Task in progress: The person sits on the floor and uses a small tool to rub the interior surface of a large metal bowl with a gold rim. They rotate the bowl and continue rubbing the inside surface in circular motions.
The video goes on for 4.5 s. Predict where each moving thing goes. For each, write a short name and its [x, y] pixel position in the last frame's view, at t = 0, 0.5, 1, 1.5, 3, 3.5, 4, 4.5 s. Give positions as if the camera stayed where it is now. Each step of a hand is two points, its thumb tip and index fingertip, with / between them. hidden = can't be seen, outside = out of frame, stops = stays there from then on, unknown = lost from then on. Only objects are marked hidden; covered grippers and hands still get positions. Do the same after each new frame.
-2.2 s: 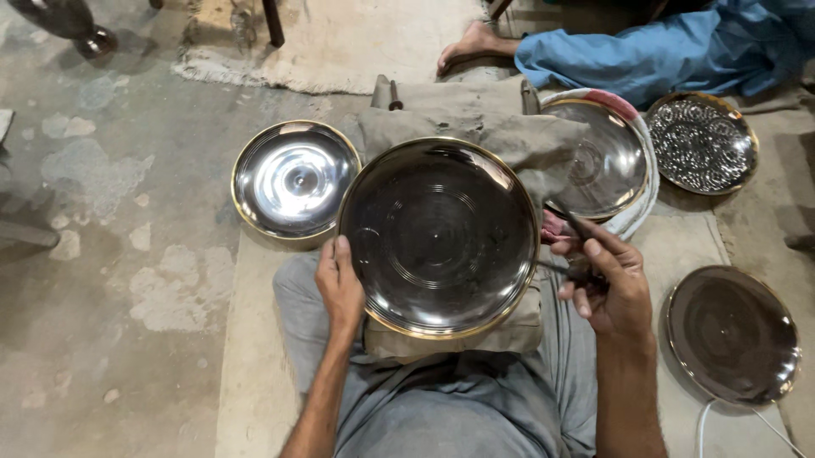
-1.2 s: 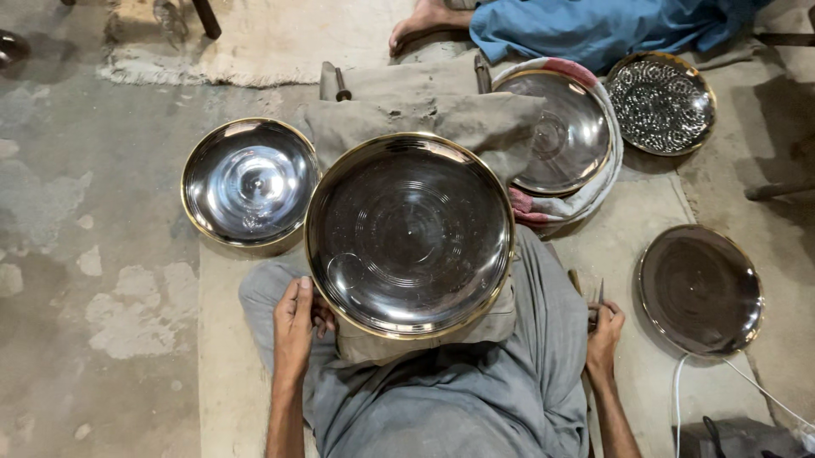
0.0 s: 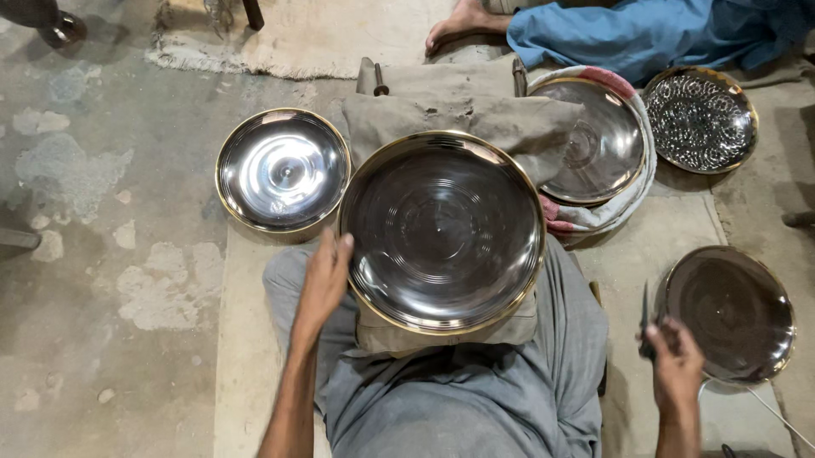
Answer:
narrow black metal divider tool: [649, 323] [541, 279] [456, 290] [455, 291] [441, 296] [440, 297] [443, 287] [435, 287]
left hand: [349, 234]/[347, 220] [367, 285]/[360, 307] [452, 297]/[462, 273] [450, 294]/[454, 283] [435, 300]/[437, 282] [440, 301]/[439, 283] [435, 292]/[446, 276] [432, 279]/[441, 259]
right hand: [647, 315]/[653, 303] [556, 286]/[547, 261] [468, 292]/[451, 279] [464, 291]/[449, 278] [458, 293]/[423, 274] [452, 296]/[433, 283] [445, 308]/[443, 275] [439, 296]/[437, 279]

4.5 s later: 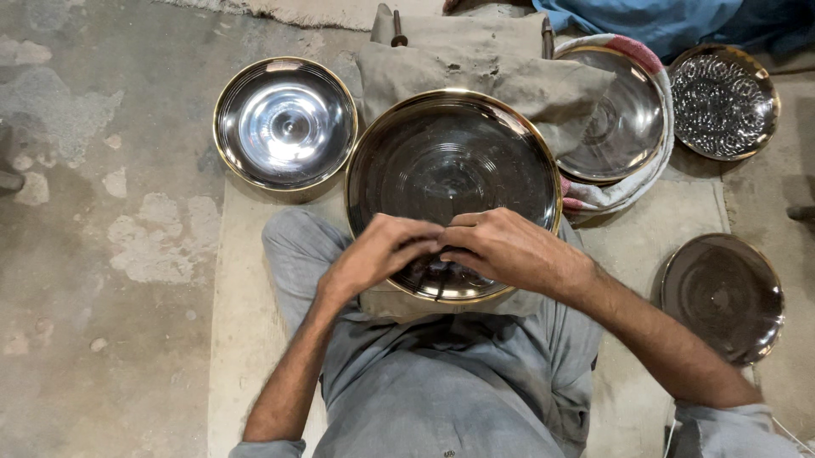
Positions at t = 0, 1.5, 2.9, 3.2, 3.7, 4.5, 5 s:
narrow black metal divider tool: [442, 256] [434, 261] [426, 257] [413, 259] [417, 257] [435, 257] [435, 254]
left hand: [439, 247]/[449, 228] [431, 265]/[433, 250] [420, 260]/[422, 251] [416, 267]/[415, 253] [424, 270]/[417, 256] [429, 257]/[432, 238] [428, 256]/[433, 232]
right hand: [446, 264]/[444, 247] [427, 264]/[431, 243] [421, 269]/[418, 253] [410, 261]/[395, 239] [411, 265]/[406, 246] [423, 244]/[431, 233] [427, 243]/[430, 231]

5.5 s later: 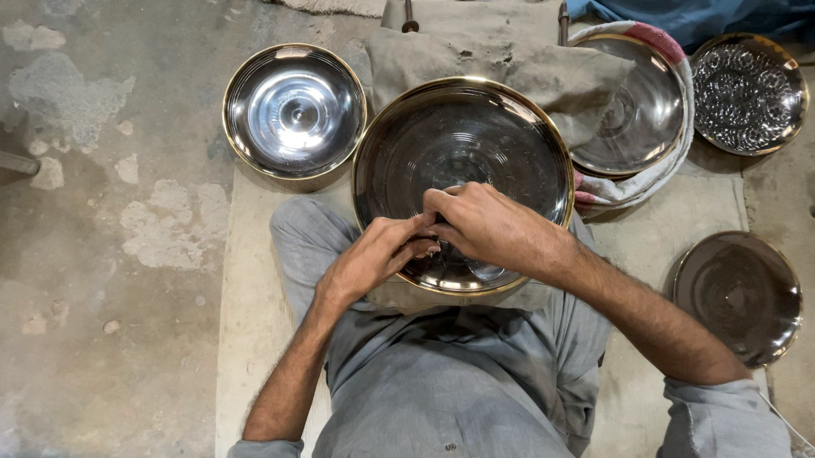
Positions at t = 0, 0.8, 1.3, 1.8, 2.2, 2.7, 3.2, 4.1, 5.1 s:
narrow black metal divider tool: [442, 246] [439, 247] [431, 269] [451, 272] [471, 270] [479, 271] [486, 272] [504, 269] [496, 277]
left hand: [436, 248]/[443, 224] [433, 254]/[438, 239] [380, 194]/[383, 177] [366, 164]/[361, 166] [370, 168]/[364, 165] [361, 153]/[374, 146] [362, 153]/[400, 143] [367, 154]/[382, 146] [367, 148]/[392, 136]
right hand: [431, 232]/[437, 223] [408, 231]/[420, 199] [413, 239]/[421, 225] [452, 252]/[450, 252] [478, 276]/[496, 258] [486, 282]/[489, 272] [505, 280]/[491, 265] [506, 267]/[496, 258] [532, 300]/[494, 276]

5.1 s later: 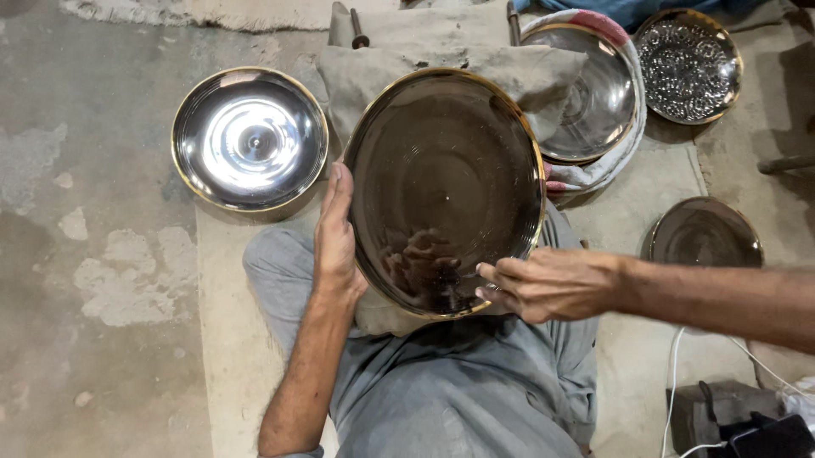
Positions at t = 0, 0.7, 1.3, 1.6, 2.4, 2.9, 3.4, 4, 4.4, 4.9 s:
large dark metal bowl with gold rim: [444, 193] [441, 193] [438, 196] [437, 195] [428, 201] [431, 202] stops
narrow black metal divider tool: [484, 280] [451, 277] [468, 258] [469, 273] [439, 286] [503, 236] [467, 269] [465, 267] [459, 275] [453, 278]
left hand: [335, 172]/[358, 154] [331, 173]/[350, 150] [325, 176]/[338, 164] [323, 177]/[342, 157] [316, 182]/[325, 163] [331, 236]/[284, 205] [459, 277]/[462, 258] [457, 273]/[457, 260] [452, 273]/[455, 248] [441, 275]/[446, 248]
right hand: [522, 297]/[482, 279] [474, 276]/[463, 283] [488, 270]/[461, 248] [483, 291]/[500, 287] [464, 285]/[461, 273] [517, 243]/[496, 227] [495, 268]/[462, 259] [479, 263]/[461, 256] [488, 265]/[455, 251] [475, 273]/[456, 266]

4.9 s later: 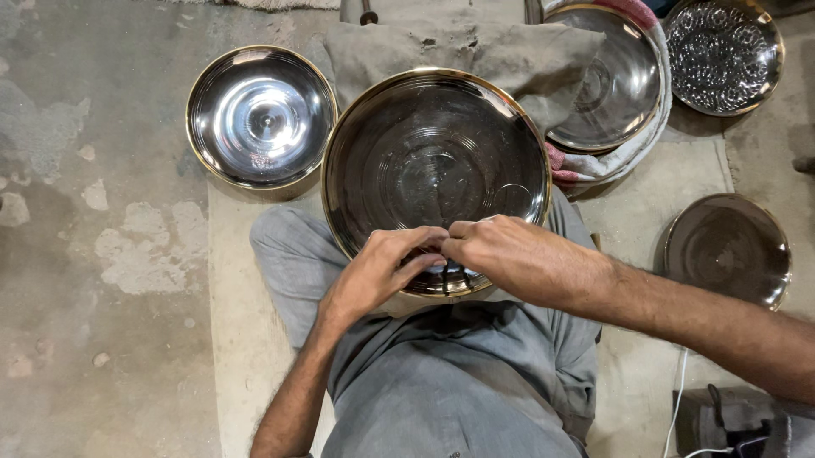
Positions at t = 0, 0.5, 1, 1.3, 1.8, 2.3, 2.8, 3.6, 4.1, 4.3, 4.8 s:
narrow black metal divider tool: [452, 263] [439, 264] [444, 258] [444, 252] [441, 256] [442, 258] [440, 259] [440, 260] [427, 263] stops
left hand: [441, 260]/[448, 233] [439, 264]/[442, 242] [435, 256]/[439, 250] [437, 255]/[442, 245] [426, 258]/[434, 236] [429, 260]/[435, 241] [429, 261]/[435, 241] [431, 263]/[434, 245] [424, 260]/[429, 248] stops
right hand: [475, 259]/[456, 251] [463, 266]/[446, 250] [458, 269]/[427, 250] [453, 262]/[445, 248] [451, 260]/[445, 241] [447, 255]/[443, 243] [453, 254]/[442, 241] [448, 259]/[432, 241] [448, 257]/[424, 244] [434, 263]/[424, 248] [439, 261]/[408, 241]

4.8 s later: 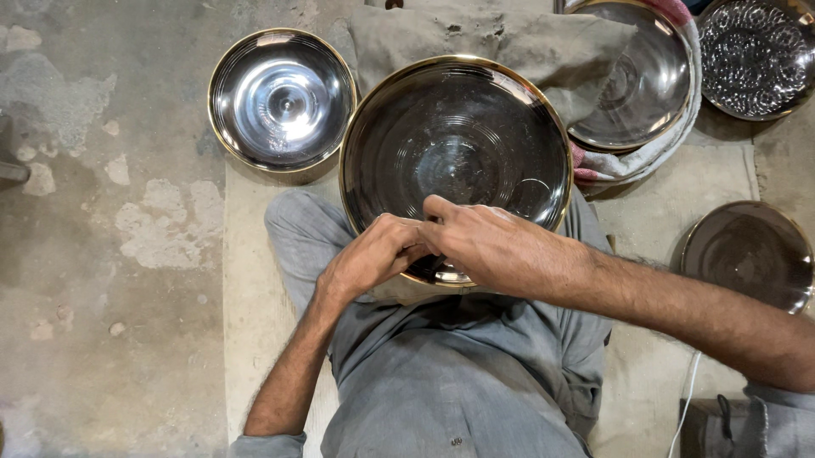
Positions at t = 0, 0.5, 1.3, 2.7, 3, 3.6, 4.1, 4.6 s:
narrow black metal divider tool: [437, 258] [439, 257] [438, 254] [437, 254] [439, 256] [441, 259] [440, 260] [463, 261]
left hand: [436, 253]/[442, 243] [435, 249]/[438, 240] [436, 250]/[440, 240] [434, 251]/[437, 243] [438, 249]/[440, 239] [388, 207]/[387, 185] [351, 138]/[374, 126] [349, 158]/[383, 146]
right hand: [451, 251]/[421, 229] [448, 256]/[441, 235] [449, 263]/[436, 241] [444, 275]/[431, 242] [445, 263]/[442, 244] [449, 239]/[429, 226] [471, 261]/[465, 256] [494, 279]/[475, 262]

